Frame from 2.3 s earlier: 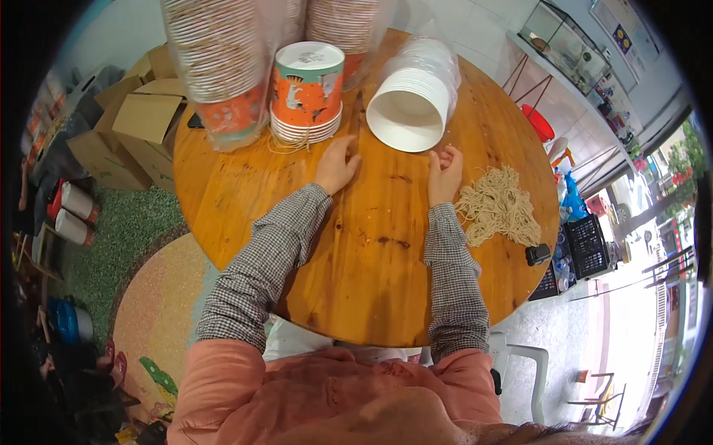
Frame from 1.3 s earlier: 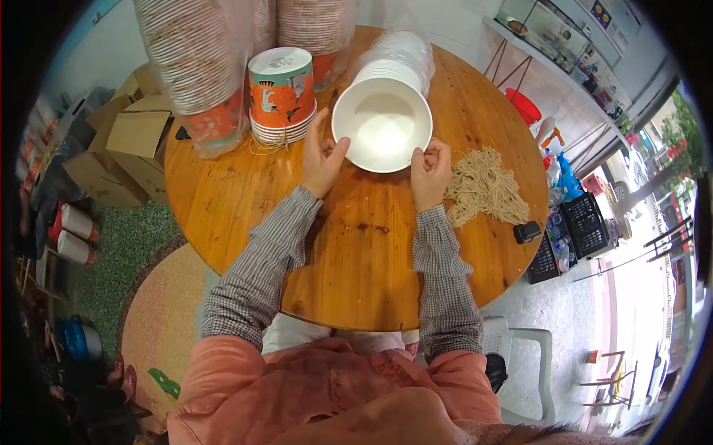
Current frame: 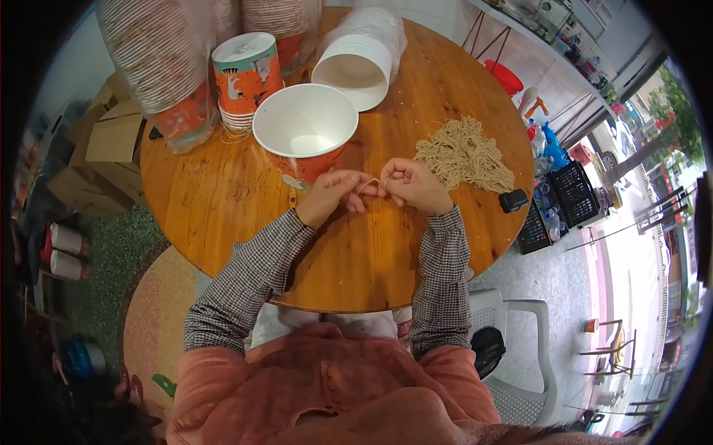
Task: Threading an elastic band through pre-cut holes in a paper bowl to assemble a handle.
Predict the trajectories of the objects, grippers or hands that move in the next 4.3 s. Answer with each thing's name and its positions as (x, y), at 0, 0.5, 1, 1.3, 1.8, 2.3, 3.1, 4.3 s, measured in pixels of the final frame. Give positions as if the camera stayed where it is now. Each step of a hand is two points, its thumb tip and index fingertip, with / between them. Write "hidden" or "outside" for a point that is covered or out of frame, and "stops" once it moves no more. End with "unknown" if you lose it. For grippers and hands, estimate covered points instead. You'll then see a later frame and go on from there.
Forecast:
orange paper bowl with white interior: (305, 133) (305, 133) (305, 133) (305, 133) (305, 133) (305, 133) (290, 141) (297, 143)
beige elastic band: (375, 181) (360, 185) (355, 184) (351, 184) (350, 182) (363, 154) (390, 165) (386, 169)
left hand: (358, 175)/(371, 178) (361, 187)/(363, 197) (345, 170)/(351, 193) (350, 177)/(353, 193) (345, 180)/(346, 184) (355, 173)/(353, 159) (310, 171)/(314, 149) (315, 178)/(324, 169)
right hand: (384, 180)/(385, 182) (367, 178)/(362, 181) (363, 178)/(365, 179) (358, 183)/(359, 182) (356, 180)/(359, 180) (369, 159)/(367, 161) (336, 165)/(336, 161) (335, 177)/(339, 171)

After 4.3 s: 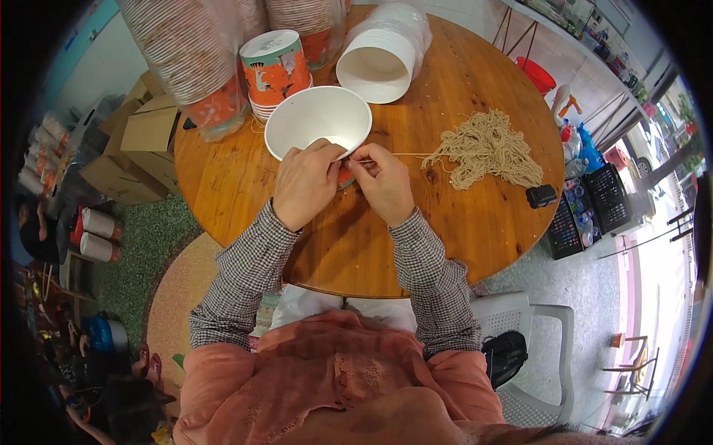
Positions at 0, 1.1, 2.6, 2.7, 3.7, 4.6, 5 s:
orange paper bowl with white interior: (319, 129) (340, 130) (344, 141) stops
beige elastic band: (405, 155) (398, 146) (383, 152) (378, 154) (372, 171) (377, 185) (376, 186)
left hand: (335, 162)/(344, 153) (340, 155)/(345, 147) (353, 159)/(356, 164) (352, 155)/(354, 163) (357, 164)/(358, 159) (361, 156)/(368, 159) (365, 161)/(368, 165)
right hand: (355, 162)/(360, 156) (351, 164)/(355, 158) (404, 144)/(402, 133) (394, 157)/(393, 144) (391, 147)/(393, 142) (369, 166)/(369, 156) (371, 159)/(370, 149)

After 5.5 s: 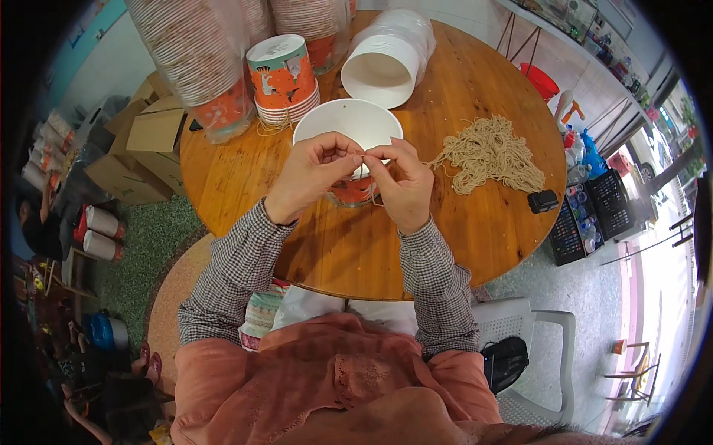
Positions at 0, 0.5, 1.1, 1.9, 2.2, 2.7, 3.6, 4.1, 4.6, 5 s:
beige elastic band: (369, 170) (367, 163) (364, 162) (364, 166) (362, 165) (364, 153) (385, 160) (403, 159) (405, 156) (381, 156)
left hand: (359, 156)/(362, 154) (359, 156)/(358, 150) (358, 158)/(360, 155) (360, 151)/(363, 151) (348, 139)/(350, 135) (341, 139)/(344, 136) (376, 158)/(377, 154) (373, 158)/(374, 158) (357, 160)/(362, 159) (366, 155)/(366, 145)
right hand: (370, 162)/(373, 155) (375, 160)/(378, 155) (373, 161)/(376, 154) (374, 159)/(374, 149) (369, 160)/(370, 153) (379, 156)/(380, 151) (395, 152)/(396, 146) (413, 144)/(416, 139) (416, 143)/(417, 142) (392, 146)/(387, 145)

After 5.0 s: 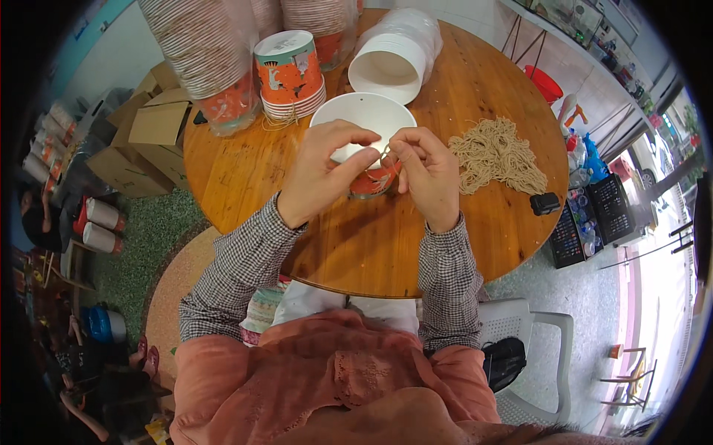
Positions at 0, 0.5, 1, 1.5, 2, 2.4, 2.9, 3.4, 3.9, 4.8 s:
orange paper bowl with white interior: (364, 138) (359, 137) (354, 145) (375, 166) stops
beige elastic band: (388, 154) (391, 162) (422, 111) (341, 225) (395, 245) (385, 243) (386, 257) (391, 265) (393, 274) (397, 271)
left hand: (373, 152)/(374, 141) (375, 157)/(369, 154) (367, 169)/(365, 169) (279, 191)/(288, 180) (326, 279)/(343, 273) (376, 305)/(385, 276) (378, 328)/(389, 325) (362, 333)/(370, 330) (364, 340)/(373, 329) (355, 330)/(363, 328)
right hand: (399, 143)/(394, 143) (390, 146)/(393, 127) (474, 53)/(477, 34) (421, 185)/(384, 154) (442, 244)/(435, 225) (421, 282)/(415, 270) (427, 294)/(419, 283) (423, 301)/(418, 290) (418, 309)/(413, 299) (420, 308)/(416, 299)

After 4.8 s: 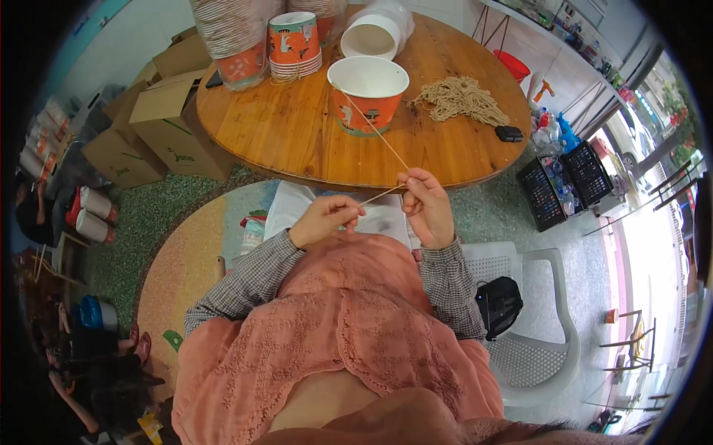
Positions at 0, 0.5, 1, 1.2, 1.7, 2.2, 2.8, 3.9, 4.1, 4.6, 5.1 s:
orange paper bowl with white interior: (368, 95) (368, 95) (368, 95) (368, 95) (368, 95) (369, 84) (348, 116) (345, 123) stops
beige elastic band: (390, 148) (305, 147) (334, 156) (353, 153) (356, 147) (400, 35) (393, 125) (374, 107) stops
left hand: (358, 209)/(364, 213) (350, 202)/(350, 198) (342, 190)/(348, 208) (354, 198)/(349, 206) (358, 196)/(355, 192) (387, 110)/(397, 87) (378, 139)/(373, 124) (362, 148)/(369, 140) (363, 148)/(370, 139) (364, 148)/(372, 139) (364, 146)/(366, 142)
right hand: (413, 179)/(408, 173) (363, 201)/(356, 191) (370, 201)/(368, 199) (366, 207)/(366, 205) (372, 200)/(376, 198) outside (432, 127)/(428, 123) (382, 156)/(382, 155) stops

